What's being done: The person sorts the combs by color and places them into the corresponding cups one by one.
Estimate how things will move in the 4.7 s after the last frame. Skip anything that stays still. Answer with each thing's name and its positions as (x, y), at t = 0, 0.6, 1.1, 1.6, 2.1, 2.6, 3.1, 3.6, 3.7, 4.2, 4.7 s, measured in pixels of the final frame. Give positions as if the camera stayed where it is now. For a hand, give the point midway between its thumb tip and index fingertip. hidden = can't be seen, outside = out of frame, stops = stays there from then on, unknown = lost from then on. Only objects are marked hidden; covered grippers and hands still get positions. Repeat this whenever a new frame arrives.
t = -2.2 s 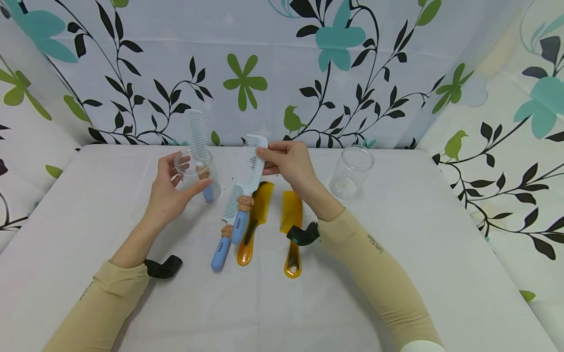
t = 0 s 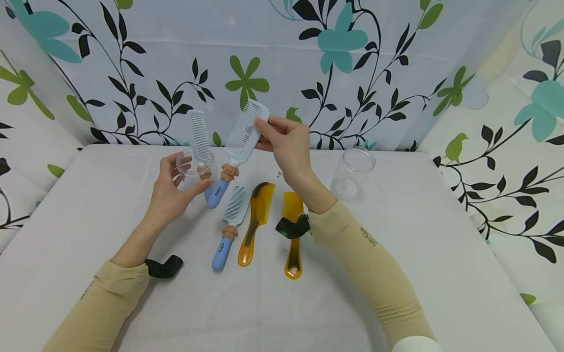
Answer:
light blue comb with bear handle: (236, 155) (235, 146) (232, 135) (231, 124) (228, 119) (220, 122) (208, 132) (200, 137) (199, 139) (196, 153) (194, 160)
right hand: (252, 121) (252, 111) (251, 102) (251, 94) (247, 92) (236, 95) (219, 102) (207, 110) (204, 112) (193, 122) (186, 132)

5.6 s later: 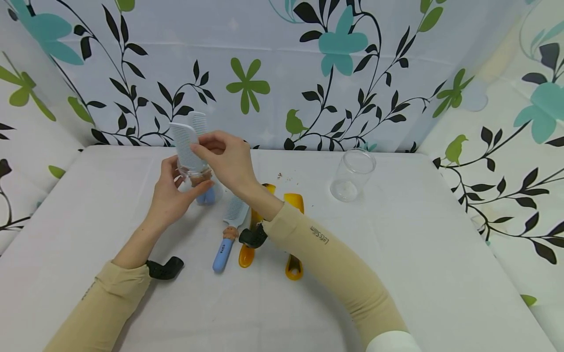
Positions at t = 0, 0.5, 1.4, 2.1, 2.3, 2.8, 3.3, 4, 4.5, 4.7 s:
right hand: (191, 145) (195, 147) (217, 148) (232, 151) (236, 154) (242, 165) (243, 169) (241, 177) (240, 182) (239, 184)

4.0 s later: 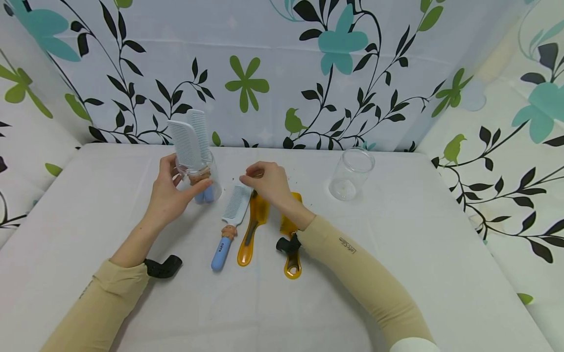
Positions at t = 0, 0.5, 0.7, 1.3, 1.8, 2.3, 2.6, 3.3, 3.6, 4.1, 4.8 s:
right hand: (240, 176) (239, 181) (238, 182) (232, 190) (229, 193) (230, 192) (230, 191) (235, 185) (239, 184) (241, 181) (239, 173)

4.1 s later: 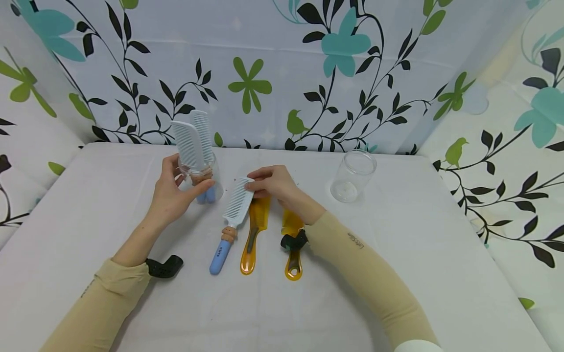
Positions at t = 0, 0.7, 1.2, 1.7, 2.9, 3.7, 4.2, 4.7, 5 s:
light blue comb with bear handle: (232, 226) (231, 223) (235, 206) (240, 187) (247, 136) (243, 124) (233, 126) (220, 133) (214, 133)
right hand: (242, 181) (241, 174) (245, 161) (253, 146) (271, 101) (270, 88) (258, 89) (234, 94) (222, 91)

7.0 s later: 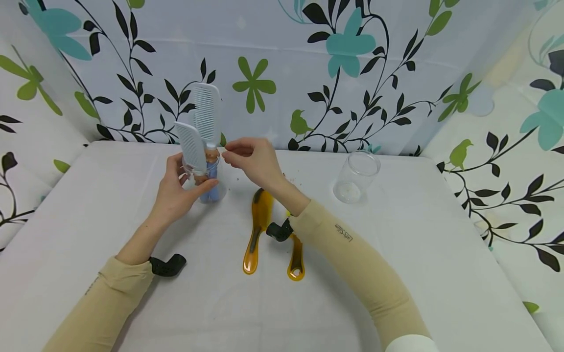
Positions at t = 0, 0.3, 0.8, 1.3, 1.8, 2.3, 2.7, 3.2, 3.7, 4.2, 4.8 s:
right hand: (221, 153) (234, 161) (256, 166) (276, 165) (297, 157) (324, 150) (349, 148) unknown

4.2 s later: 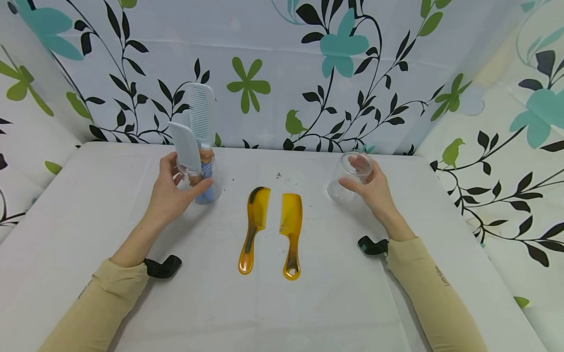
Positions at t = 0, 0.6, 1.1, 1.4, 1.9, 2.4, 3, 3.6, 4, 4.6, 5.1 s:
left hand: (191, 166) (180, 154) (157, 144) (190, 158) (243, 179) (269, 189) (283, 198) (289, 200) stops

